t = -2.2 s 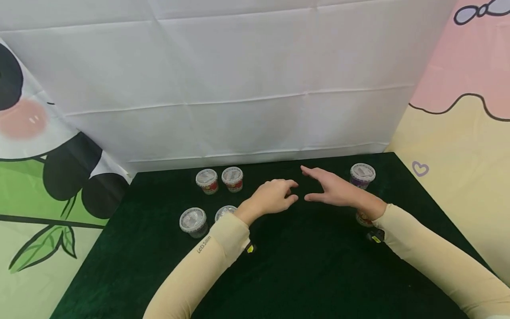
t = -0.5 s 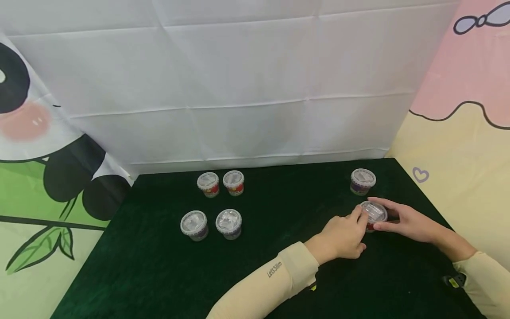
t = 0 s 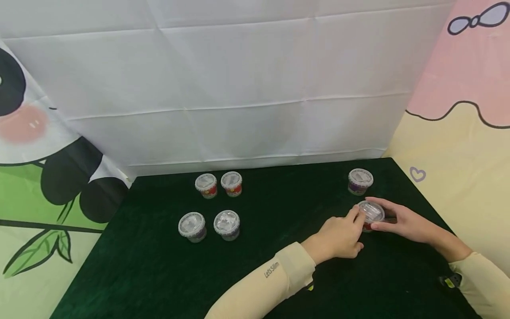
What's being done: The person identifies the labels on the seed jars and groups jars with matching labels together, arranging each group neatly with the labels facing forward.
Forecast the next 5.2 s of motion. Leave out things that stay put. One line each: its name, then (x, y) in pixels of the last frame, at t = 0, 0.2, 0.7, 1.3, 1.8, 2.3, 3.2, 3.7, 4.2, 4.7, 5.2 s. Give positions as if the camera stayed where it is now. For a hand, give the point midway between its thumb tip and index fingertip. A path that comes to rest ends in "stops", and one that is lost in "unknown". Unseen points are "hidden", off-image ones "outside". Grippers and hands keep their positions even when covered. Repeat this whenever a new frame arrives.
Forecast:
seed jar with red label: (370, 214) (370, 214) (367, 214) (346, 199) (304, 191) (272, 188) (263, 194) stops
left hand: (357, 229) (357, 228) (354, 225) (327, 205) (289, 191) (258, 187) (250, 193) (251, 193) (252, 195) (255, 195) (257, 194)
right hand: (362, 210) (363, 210) (360, 213) (337, 190) (299, 177) (276, 177) (266, 183) stops

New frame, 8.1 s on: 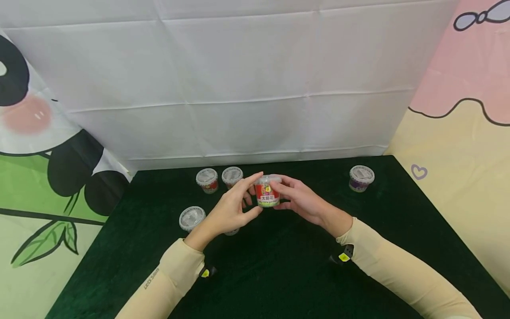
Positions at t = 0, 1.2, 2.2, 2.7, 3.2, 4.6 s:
seed jar with red label: (267, 191) (265, 185) (263, 176) (260, 170) (258, 174) (259, 176)
left hand: (255, 190) (253, 186) (251, 169) (248, 166) (247, 169) (250, 178)
right hand: (263, 180) (262, 175) (259, 165) (256, 163) (255, 167) (256, 169)

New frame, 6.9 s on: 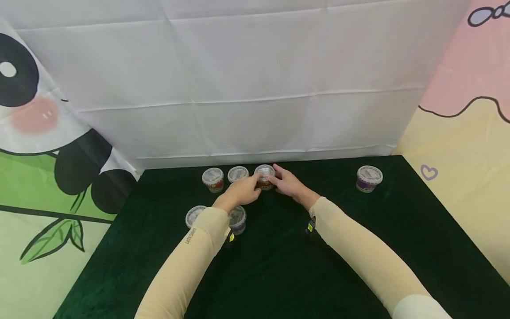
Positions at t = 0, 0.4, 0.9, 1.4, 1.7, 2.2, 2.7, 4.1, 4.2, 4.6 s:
seed jar with purple label: (368, 179) (368, 179) (368, 179) (369, 178) (369, 178) (368, 178) (369, 178) (364, 170) (361, 169) (350, 163)
left hand: (255, 181) (264, 178) (308, 183) (343, 190) (350, 187) (356, 183) (356, 184) (350, 178) (348, 176) (336, 172)
right hand: (264, 170) (282, 169) (337, 163) (360, 174) (363, 175) (364, 171) (364, 171) (359, 163) (356, 160) (345, 155)

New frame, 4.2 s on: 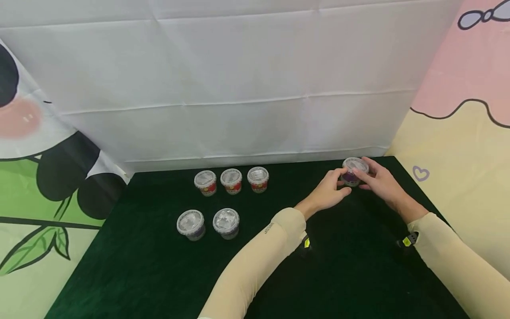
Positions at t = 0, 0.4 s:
seed jar with purple label: (354, 171) (343, 166)
left hand: (341, 178) (329, 174)
right hand: (350, 162) (338, 157)

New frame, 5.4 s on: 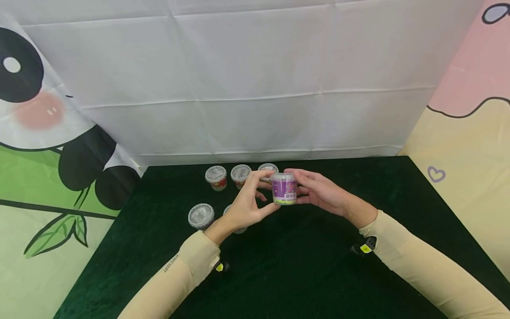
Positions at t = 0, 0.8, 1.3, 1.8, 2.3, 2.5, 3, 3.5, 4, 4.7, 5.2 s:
seed jar with purple label: (284, 189) (284, 191) (279, 189) (278, 191) (278, 191) (278, 191) (276, 192) (274, 193) (270, 195) (270, 200) (267, 206)
left hand: (270, 188) (269, 190) (264, 189) (264, 190) (264, 190) (264, 191) (262, 191) (260, 193) (256, 194) (253, 199) (250, 203)
right hand: (282, 172) (282, 172) (279, 173) (278, 174) (278, 174) (278, 175) (277, 176) (275, 177) (271, 179) (268, 185) (264, 194)

